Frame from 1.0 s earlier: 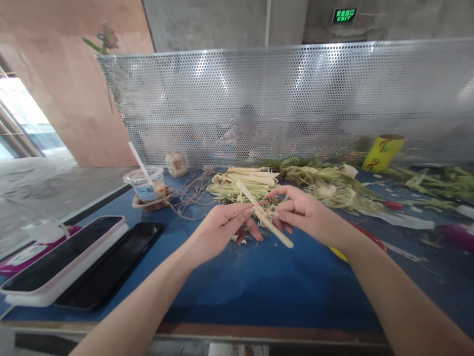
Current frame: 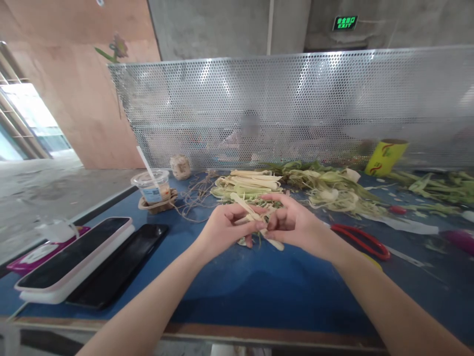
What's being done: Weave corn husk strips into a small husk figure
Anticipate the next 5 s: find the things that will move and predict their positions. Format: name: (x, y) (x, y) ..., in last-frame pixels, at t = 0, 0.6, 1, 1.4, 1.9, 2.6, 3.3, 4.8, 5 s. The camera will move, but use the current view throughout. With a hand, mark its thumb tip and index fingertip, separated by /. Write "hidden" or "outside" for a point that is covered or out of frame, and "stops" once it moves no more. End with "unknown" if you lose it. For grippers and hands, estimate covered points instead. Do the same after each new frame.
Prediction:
small pale corn husk figure: (261, 223) (261, 216) (268, 229) (269, 228) (262, 219) (260, 233) (266, 227) (261, 221) (258, 222)
left hand: (266, 227)/(266, 215) (260, 218)/(266, 209) (265, 230)/(260, 204) (263, 231)/(254, 219) (257, 219)/(258, 208) (268, 237)/(265, 231) (264, 230)/(260, 196) (260, 215)/(264, 222) (257, 210)/(263, 216)
right hand: (267, 236)/(261, 200) (279, 239)/(263, 204) (265, 233)/(264, 223) (269, 228)/(272, 232) (280, 212)/(270, 202) (270, 232)/(277, 244) (272, 234)/(261, 220) (259, 230)/(261, 240) (255, 230)/(266, 247)

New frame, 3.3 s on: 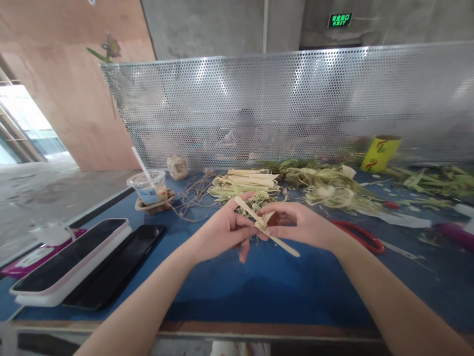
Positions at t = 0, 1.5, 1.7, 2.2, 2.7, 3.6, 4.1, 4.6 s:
small pale corn husk figure: (261, 224) (256, 218) (252, 219) (261, 218) (255, 208) (254, 215) (261, 219) (261, 213)
left hand: (259, 227)/(255, 194) (255, 212)/(259, 219) (251, 207)/(257, 213) (252, 222)/(254, 211) (248, 212)/(251, 200) (256, 213)/(258, 217) (263, 221)/(258, 195) (260, 222)/(256, 197)
right hand: (266, 231)/(256, 218) (254, 227)/(256, 237) (250, 228)/(261, 244) (254, 228)/(257, 227) (260, 223)/(259, 213) (268, 225)/(275, 236) (261, 229)/(255, 208) (261, 218)/(255, 214)

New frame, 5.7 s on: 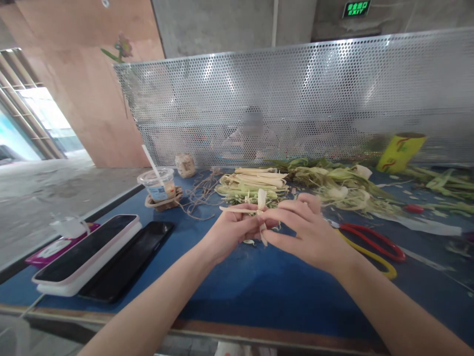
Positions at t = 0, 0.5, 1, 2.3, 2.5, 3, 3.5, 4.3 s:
small pale corn husk figure: (261, 213) (261, 205) (268, 209) (278, 205) (274, 209) (265, 212) (272, 217) (269, 221)
left hand: (271, 217)/(270, 213) (264, 212)/(265, 211) (267, 215)/(268, 211) (277, 218)/(277, 219) (278, 217)/(278, 217) (274, 217)/(274, 227) (271, 227)/(273, 237) (273, 225)/(275, 237)
right hand: (273, 232)/(267, 237) (273, 214)/(272, 219) (272, 212)/(279, 217) (277, 200)/(273, 213) (273, 208)/(268, 216) (270, 216)/(257, 214) (268, 215)/(267, 220) (272, 217)/(262, 212)

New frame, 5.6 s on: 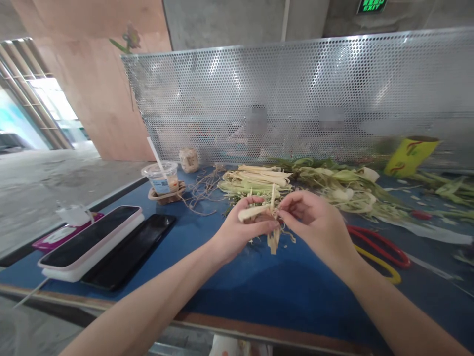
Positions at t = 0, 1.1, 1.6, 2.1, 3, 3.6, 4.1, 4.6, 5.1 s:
small pale corn husk figure: (272, 212) (271, 211) (267, 201) (270, 202) (265, 211) (262, 208) (275, 216) (277, 218) (269, 213)
left hand: (280, 222)/(265, 201) (268, 219)/(265, 213) (260, 209)/(264, 206) (257, 222)/(266, 194) (268, 219)/(271, 203) (269, 212)/(272, 209) (282, 223)/(273, 217) (271, 222)/(285, 223) (263, 215)/(265, 196)
right hand: (281, 212)/(282, 210) (275, 210)/(269, 211) (273, 209)/(265, 206) (277, 206)/(270, 202) (275, 216)/(263, 212) (303, 218)/(277, 202) (275, 207)/(274, 207) (275, 213)/(270, 206) (271, 218)/(265, 194)

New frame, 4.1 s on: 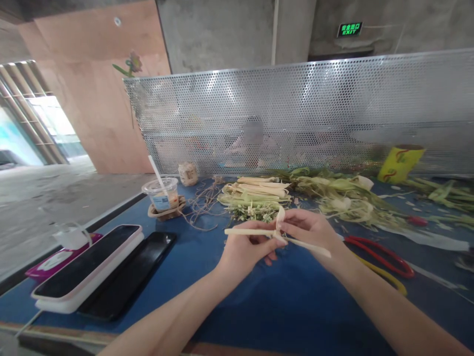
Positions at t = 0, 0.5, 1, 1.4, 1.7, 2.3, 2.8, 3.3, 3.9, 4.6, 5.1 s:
small pale corn husk figure: (278, 232) (281, 235) (273, 230) (276, 235) (278, 237) (287, 227) (289, 223) (284, 230) (272, 229) (260, 220) (271, 237)
left hand: (286, 240)/(276, 233) (275, 239)/(289, 240) (267, 232)/(268, 213) (265, 231)/(272, 227) (267, 233)/(270, 236) (266, 230)/(269, 229) (271, 236)/(280, 237) (287, 235)/(289, 265) (286, 233)/(288, 244) (269, 215)/(273, 233) (281, 236)/(285, 256)
right hand: (278, 223)/(277, 223) (279, 229)/(273, 221) (275, 236)/(268, 211) (278, 233)/(272, 210) (271, 235)/(268, 237) (282, 223)/(279, 224) (288, 216)/(289, 218) (281, 221)/(273, 218) (284, 219)/(262, 215) (270, 236)/(259, 212) (280, 232)/(266, 222)

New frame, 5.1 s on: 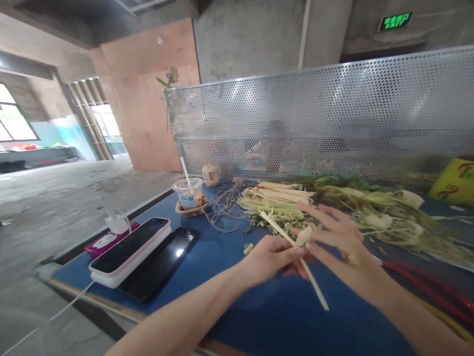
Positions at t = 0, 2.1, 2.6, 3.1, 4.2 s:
small pale corn husk figure: (297, 247) (271, 214) (279, 220) (273, 216) (300, 251)
left hand: (308, 247)/(312, 269) (279, 219)/(267, 234) (284, 228)/(280, 232) (280, 225)/(274, 224) (296, 241)/(284, 230)
right hand: (307, 243)/(292, 231) (371, 229)/(377, 239) unknown

